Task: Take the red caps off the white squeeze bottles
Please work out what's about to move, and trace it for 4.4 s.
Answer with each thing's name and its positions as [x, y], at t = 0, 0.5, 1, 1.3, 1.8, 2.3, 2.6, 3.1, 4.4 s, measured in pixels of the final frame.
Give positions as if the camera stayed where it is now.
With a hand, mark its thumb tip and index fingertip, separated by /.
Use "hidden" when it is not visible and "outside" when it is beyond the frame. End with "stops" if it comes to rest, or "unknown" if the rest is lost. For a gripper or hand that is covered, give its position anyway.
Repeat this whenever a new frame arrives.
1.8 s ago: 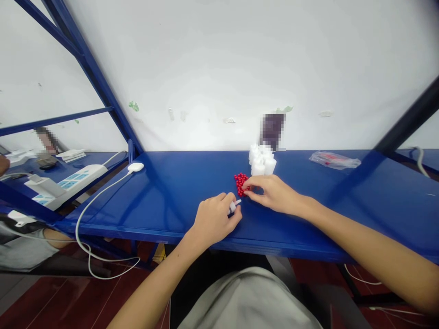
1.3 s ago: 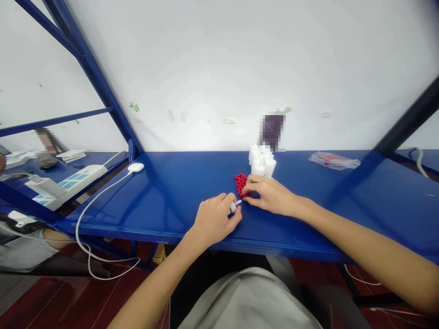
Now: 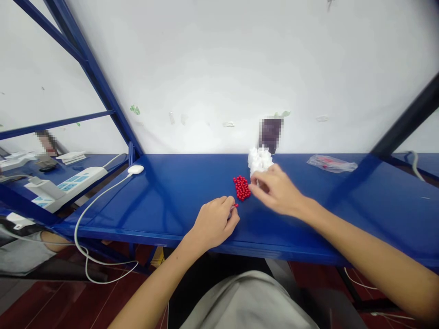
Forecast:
small red cap: [236, 206] [234, 204] [239, 193] [241, 187] hidden hidden hidden hidden hidden
right hand: [250, 185]/[254, 189] [237, 209]/[243, 214] [239, 209]/[245, 214] [244, 191]/[247, 199] [247, 197]/[254, 200] [249, 196]/[256, 203] [249, 201]/[255, 203] [253, 202]/[254, 203] [246, 204]/[249, 203]

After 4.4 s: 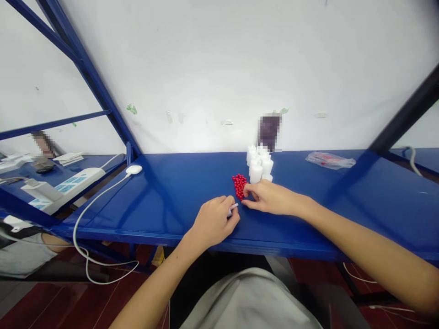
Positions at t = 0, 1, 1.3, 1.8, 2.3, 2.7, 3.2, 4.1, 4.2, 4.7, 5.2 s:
white nozzle lid: [231, 209] [231, 210] [231, 210] [231, 211] [231, 210] [232, 210] [231, 210] [266, 175] stops
small red cap: hidden hidden hidden hidden hidden hidden hidden [225, 198] [227, 199] [235, 204] hidden
left hand: [234, 208]/[231, 215] [235, 208]/[231, 215] [235, 208]/[230, 215] [234, 208]/[231, 215] [235, 209]/[230, 216] [235, 208]/[230, 216] [235, 208]/[232, 214] [224, 204]/[228, 205] [227, 203]/[232, 203] [236, 211]/[229, 211] [237, 215]/[233, 213]
right hand: [245, 203]/[248, 202] [251, 198]/[251, 200] [253, 201]/[252, 205] [248, 200]/[243, 201] [246, 197]/[245, 199] [245, 196]/[243, 197] [238, 206]/[242, 210] [268, 164]/[274, 170] [263, 167]/[270, 172] [236, 210]/[238, 211] [237, 209]/[241, 210]

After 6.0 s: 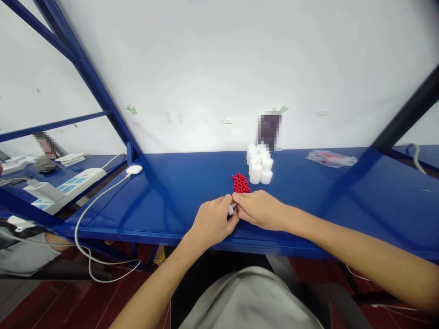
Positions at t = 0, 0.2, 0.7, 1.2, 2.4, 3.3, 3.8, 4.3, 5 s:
white nozzle lid: [232, 209] [232, 210] [232, 218] [233, 215] [233, 211] [267, 167] [268, 171] stops
right hand: [237, 209]/[240, 210] [236, 209]/[239, 212] [237, 215]/[240, 219] [251, 181]/[249, 187] [242, 204]/[242, 207] [269, 157]/[275, 164] [243, 200]/[245, 200] [238, 210]/[240, 212] [248, 184]/[250, 190]

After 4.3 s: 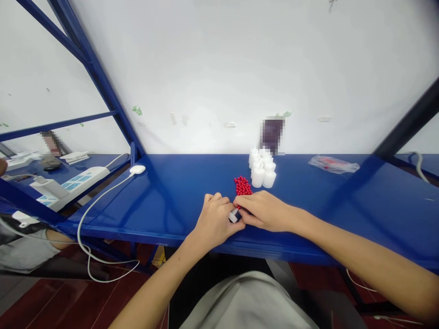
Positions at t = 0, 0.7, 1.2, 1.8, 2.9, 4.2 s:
white nozzle lid: [269, 183] [269, 183] [269, 183] [269, 183] [269, 183] [257, 205]
white nozzle lid: [270, 178] [270, 178] [270, 178] [270, 178] [270, 178] [258, 201]
white nozzle lid: [270, 175] [270, 175] [270, 175] [270, 175] [270, 175] [258, 197]
white nozzle lid: [234, 216] [235, 215] [235, 215] [235, 215] [271, 170] [259, 193]
left hand: [242, 218]/[232, 220] [243, 215]/[230, 220] [243, 214]/[231, 220] [244, 214]/[232, 219] [245, 214]/[243, 201] [242, 213]/[243, 202]
right hand: [241, 213]/[242, 214] [251, 187]/[252, 193] [253, 194]/[250, 195] [255, 196]/[253, 195] [276, 156]/[276, 164] [256, 196]/[255, 194]

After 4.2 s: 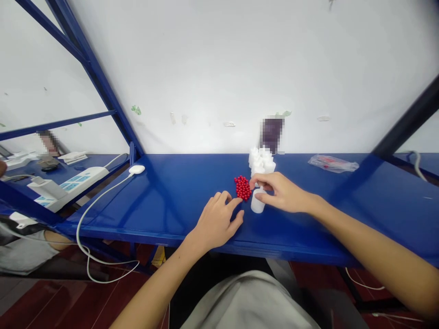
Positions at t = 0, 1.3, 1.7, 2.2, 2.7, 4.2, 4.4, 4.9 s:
white nozzle lid: [258, 205] [260, 211] [261, 216] [267, 194] hidden hidden hidden hidden
white nozzle lid: [259, 193] [254, 206] [256, 211] [213, 170] [212, 177] [211, 173] stops
small red cap: hidden [244, 196] [224, 177] [210, 165] stops
left hand: [242, 213]/[243, 201] [242, 201]/[243, 197] [251, 209]/[253, 201] [214, 168]/[213, 166] [220, 179]/[222, 179] [249, 192]/[251, 189] [251, 194]/[254, 193] [253, 196]/[255, 195]
right hand: [257, 195]/[255, 193] [253, 204]/[253, 216] [248, 205]/[253, 222] [246, 197]/[252, 201] [254, 205]/[253, 215] [251, 191]/[256, 206] stops

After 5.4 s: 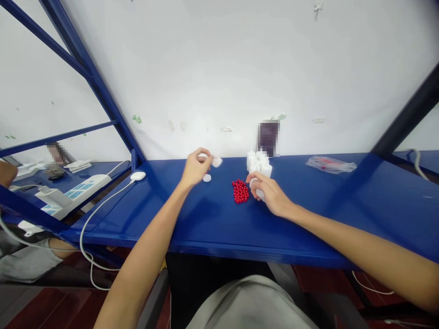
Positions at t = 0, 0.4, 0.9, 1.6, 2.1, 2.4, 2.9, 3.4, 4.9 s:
white nozzle lid: [259, 191] [267, 196] [264, 191] [263, 194] [262, 196] [262, 195] [261, 200] [260, 201] [261, 164]
white nozzle lid: [255, 186] [265, 191] [261, 188] [260, 192] [260, 193] [260, 193] [257, 198] [257, 198] hidden
white nozzle lid: [217, 162] [207, 175] stops
left hand: [216, 160]/[213, 162] [208, 169]/[205, 171] [213, 168]/[213, 166] [245, 203]/[246, 200] [246, 203]/[246, 202] [249, 191]/[249, 190] [251, 196]/[252, 193] [250, 192]/[251, 190] [216, 171]/[219, 170]
right hand: [254, 183]/[248, 186] [259, 179]/[259, 194] [256, 177]/[255, 189] [255, 182]/[255, 196] [254, 184]/[254, 194] [254, 182]/[256, 199] [251, 190]/[255, 202] [251, 189]/[249, 194] [257, 167]/[258, 158]

